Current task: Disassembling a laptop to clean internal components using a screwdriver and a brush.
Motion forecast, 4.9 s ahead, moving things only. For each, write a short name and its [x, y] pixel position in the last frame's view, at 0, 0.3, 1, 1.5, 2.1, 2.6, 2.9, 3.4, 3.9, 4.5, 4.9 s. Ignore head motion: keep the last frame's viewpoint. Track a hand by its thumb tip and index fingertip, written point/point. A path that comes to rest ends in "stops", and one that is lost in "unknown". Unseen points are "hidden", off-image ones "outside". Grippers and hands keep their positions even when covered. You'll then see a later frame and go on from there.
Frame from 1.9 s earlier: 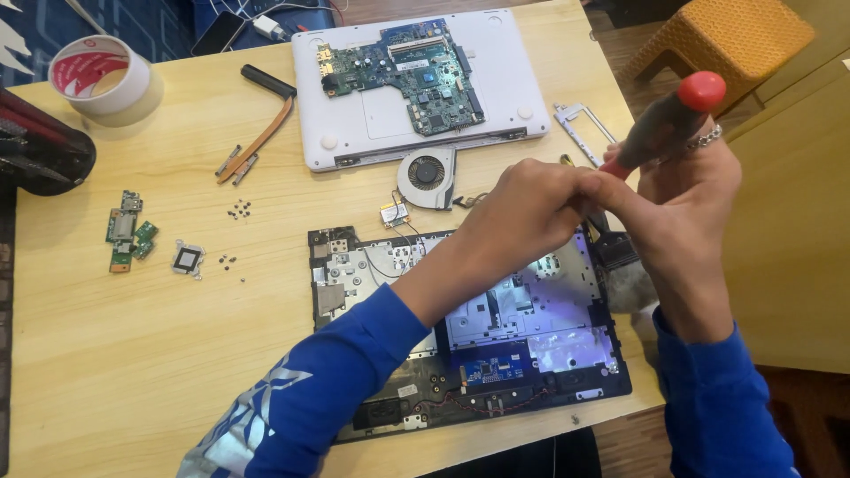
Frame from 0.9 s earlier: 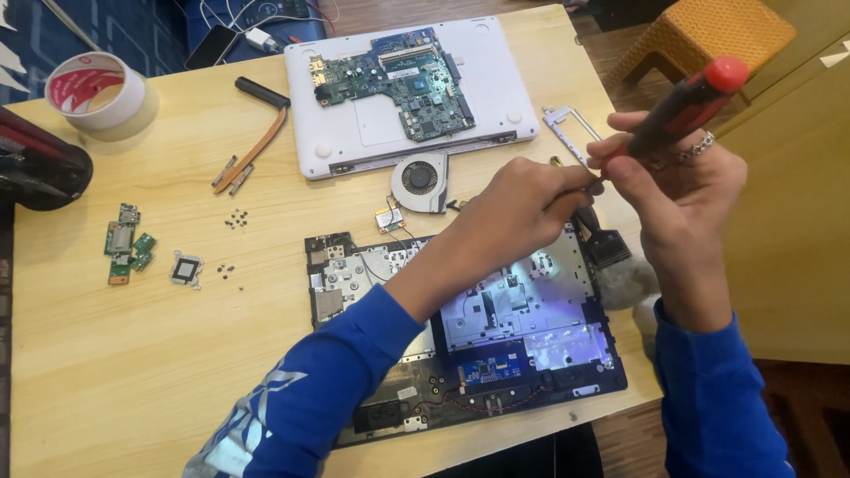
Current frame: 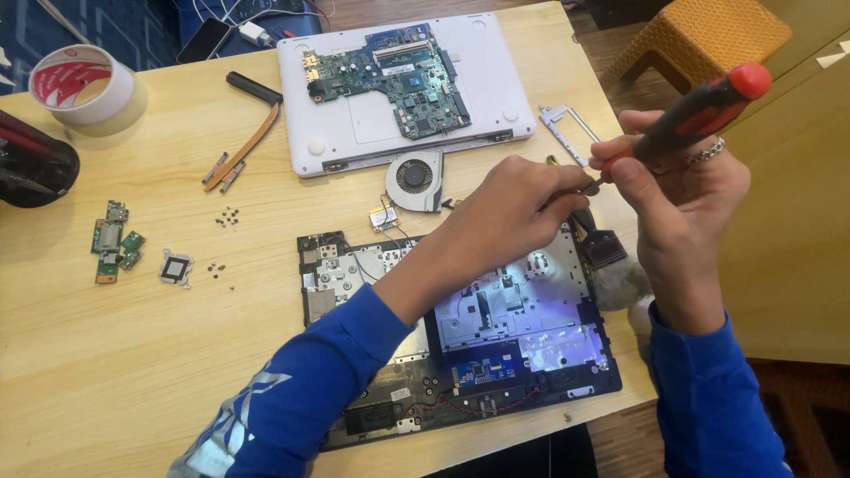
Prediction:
red and black screwdriver: [653, 145] [651, 142] [649, 140] [648, 140] [664, 135] [659, 141] [658, 141] [653, 141] [640, 150] [632, 138] [625, 138]
left hand: [585, 199]/[595, 197] [587, 200]/[595, 200] [585, 198]/[598, 197] [583, 198]/[594, 200] [550, 183]/[556, 195] [528, 207]/[541, 205] [535, 211]/[541, 205] [536, 213]/[541, 202] [579, 212]/[584, 205] [562, 202]/[579, 205] [568, 207]/[574, 212]
right hand: [612, 156]/[627, 120] [612, 154]/[628, 119] [608, 153]/[626, 118] [605, 153]/[625, 116] [627, 140]/[648, 112] [625, 145]/[641, 117] [622, 144]/[638, 118] [619, 146]/[634, 118] [579, 164]/[620, 142] [598, 170]/[601, 128] [612, 172]/[606, 126]

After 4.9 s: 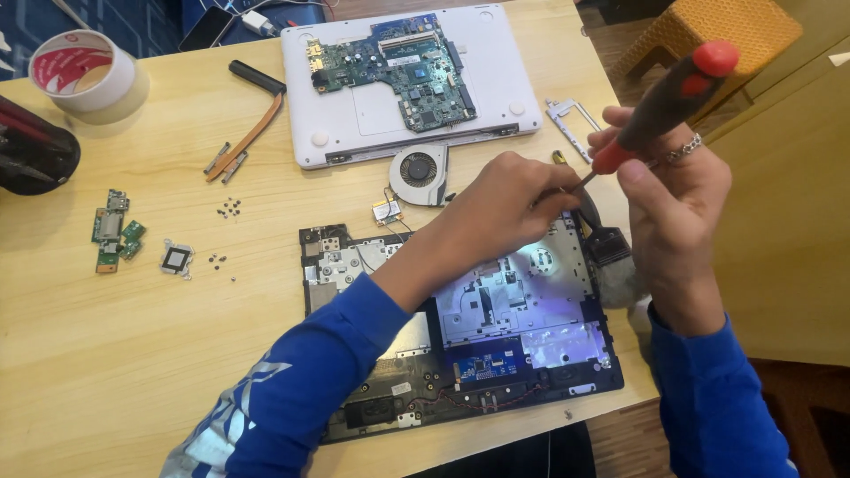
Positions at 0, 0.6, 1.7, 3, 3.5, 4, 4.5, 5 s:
red and black screwdriver: [636, 133] [675, 141] [713, 139] [692, 139] [688, 138] [676, 160] [669, 134] [669, 132]
left hand: [576, 202]/[581, 208] [588, 207]/[599, 196] [565, 233]/[554, 197] [563, 227]/[551, 208] stops
right hand: [622, 167]/[617, 119] [615, 148]/[633, 144] [649, 135]/[665, 138] [631, 136]/[645, 141] [629, 136]/[643, 140] [597, 142]/[634, 169] [673, 146]/[631, 149] [628, 133]/[640, 122]

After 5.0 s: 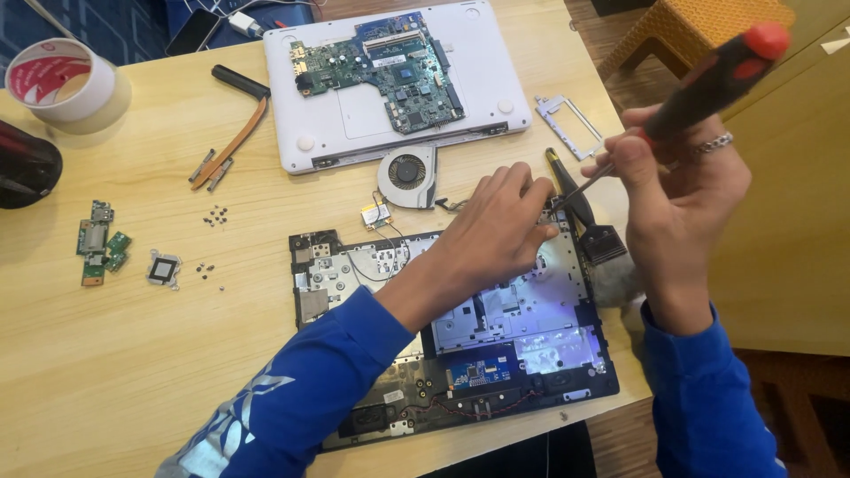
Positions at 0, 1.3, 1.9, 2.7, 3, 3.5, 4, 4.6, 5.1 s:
red and black screwdriver: [656, 127] [696, 137] [715, 154] [693, 169] [686, 172] [682, 172] [685, 170] [705, 166] [707, 161]
left hand: [555, 231]/[546, 208] [557, 227]/[530, 226] [556, 238]/[541, 207] [549, 228]/[541, 204] [550, 229]/[545, 195] [552, 228]/[543, 184] [552, 227]/[543, 194] [535, 205]/[534, 210] [546, 222]/[528, 213]
right hand: [615, 129]/[628, 118] [652, 136]/[665, 129] [683, 146]/[689, 136] [653, 166]/[660, 151] [644, 168]/[653, 154] [648, 167]/[657, 154] [654, 162]/[662, 149] [673, 155]/[677, 146] [683, 149]/[691, 140]

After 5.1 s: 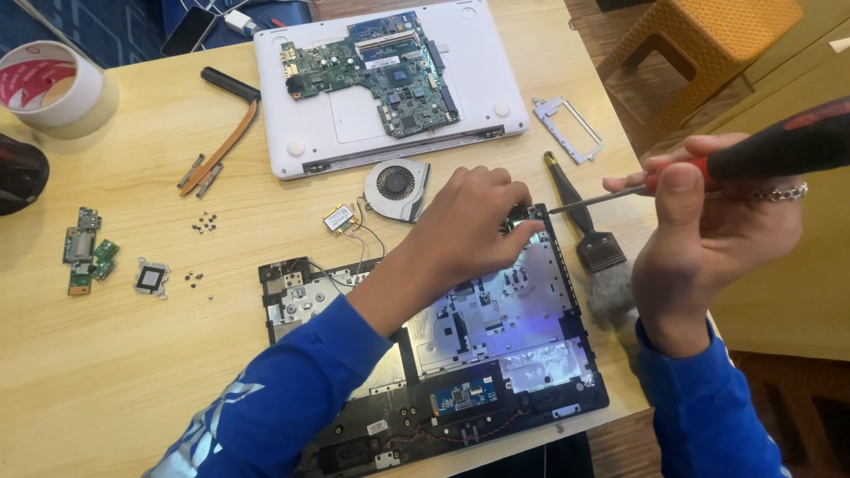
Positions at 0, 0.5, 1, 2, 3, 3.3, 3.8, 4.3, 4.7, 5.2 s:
red and black screwdriver: [704, 169] [700, 171] [697, 172] [702, 146] [662, 135] [662, 136] [655, 141] [671, 145] [677, 158] [666, 194]
left hand: [541, 227]/[522, 217] [539, 229]/[510, 225] [529, 228]/[519, 237] [539, 226]/[527, 232] [520, 238]/[509, 222] [481, 209]/[464, 206] [421, 193]/[410, 194] [292, 211]/[288, 205] [341, 177]/[337, 190] [521, 239]/[512, 204]
right hand: [680, 157]/[688, 146] [693, 157]/[698, 146] [692, 161]/[695, 146] [690, 135]/[693, 127] [637, 126]/[662, 117] [640, 127]/[672, 113] [633, 139]/[686, 104] [654, 132]/[774, 85] [663, 147]/[806, 98] [666, 167]/[799, 158]

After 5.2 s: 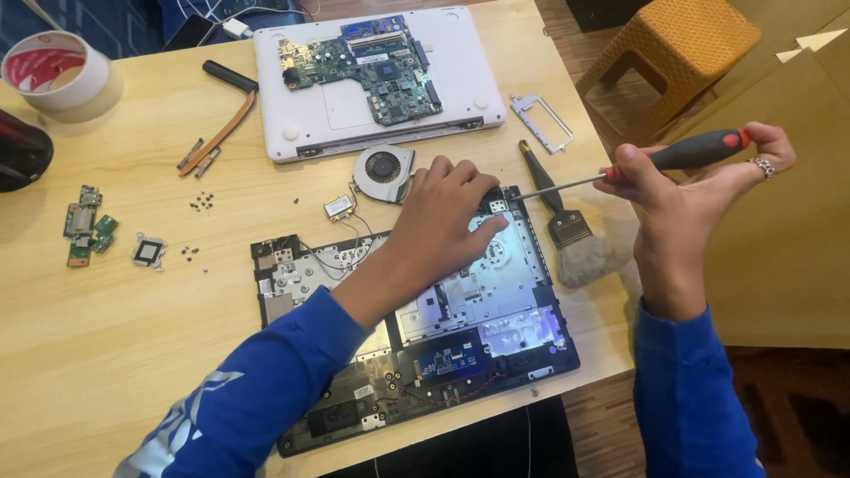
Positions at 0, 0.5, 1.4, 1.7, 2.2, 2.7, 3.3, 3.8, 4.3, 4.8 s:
red and black screwdriver: [628, 170] [624, 174] [620, 309] [594, 333] [574, 342] [594, 297] [581, 334] [575, 331] [578, 323] [579, 325]
open black laptop chassis: [412, 320] [413, 319] [386, 342] [384, 342] [382, 340] [378, 341] [379, 340] [373, 336] stops
left hand: [504, 219]/[495, 188] [505, 220]/[497, 188] [496, 259]/[497, 224] [495, 258]/[495, 227] [494, 257]/[494, 225] [495, 258]/[494, 227] [497, 258]/[493, 230] [496, 253]/[486, 230] [494, 253]/[487, 229] [489, 242]/[487, 227]
right hand: [628, 146]/[736, 133] [625, 151]/[723, 142] [618, 302]/[722, 337] [593, 334]/[658, 390] [576, 344]/[580, 332] [592, 314]/[621, 301] [583, 352]/[594, 337] [571, 344]/[594, 339] [584, 332]/[582, 355] [593, 311]/[577, 363]

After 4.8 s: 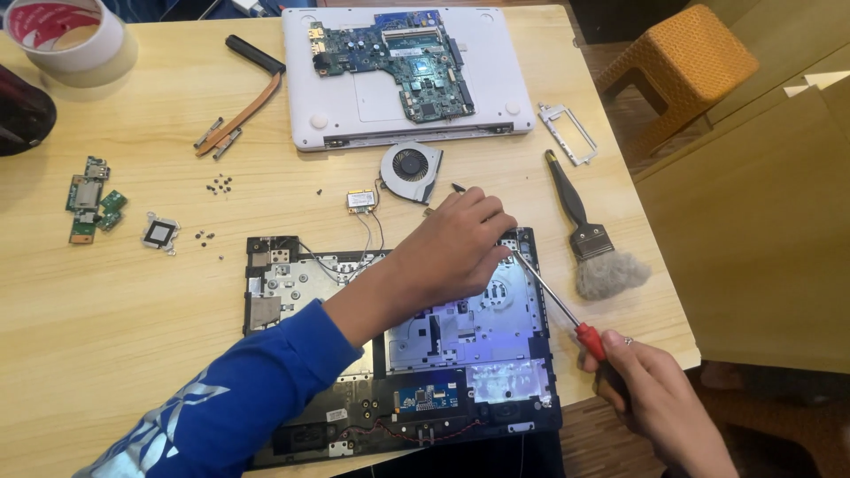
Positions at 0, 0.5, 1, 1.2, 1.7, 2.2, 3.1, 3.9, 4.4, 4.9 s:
red and black screwdriver: [590, 340] [578, 338] [567, 342] [574, 343] [565, 328] [575, 312] [577, 292] [579, 291] [576, 276] [608, 283]
left hand: [510, 253]/[508, 237] [497, 230]/[489, 247] [502, 226]/[489, 238] [500, 230]/[489, 242] [478, 245]/[469, 243] [478, 249]/[467, 245] [476, 248]/[469, 243] [477, 250]/[486, 222] [466, 211]/[474, 220] [478, 209]/[474, 217]
right hand: [605, 328]/[584, 376] [589, 346]/[578, 378] [575, 355]/[564, 371] [571, 354]/[583, 359] [566, 336]/[562, 350] [570, 319]/[610, 328] [570, 292]/[622, 328] [565, 292]/[601, 303] [558, 275]/[612, 295] [619, 313]/[649, 273]

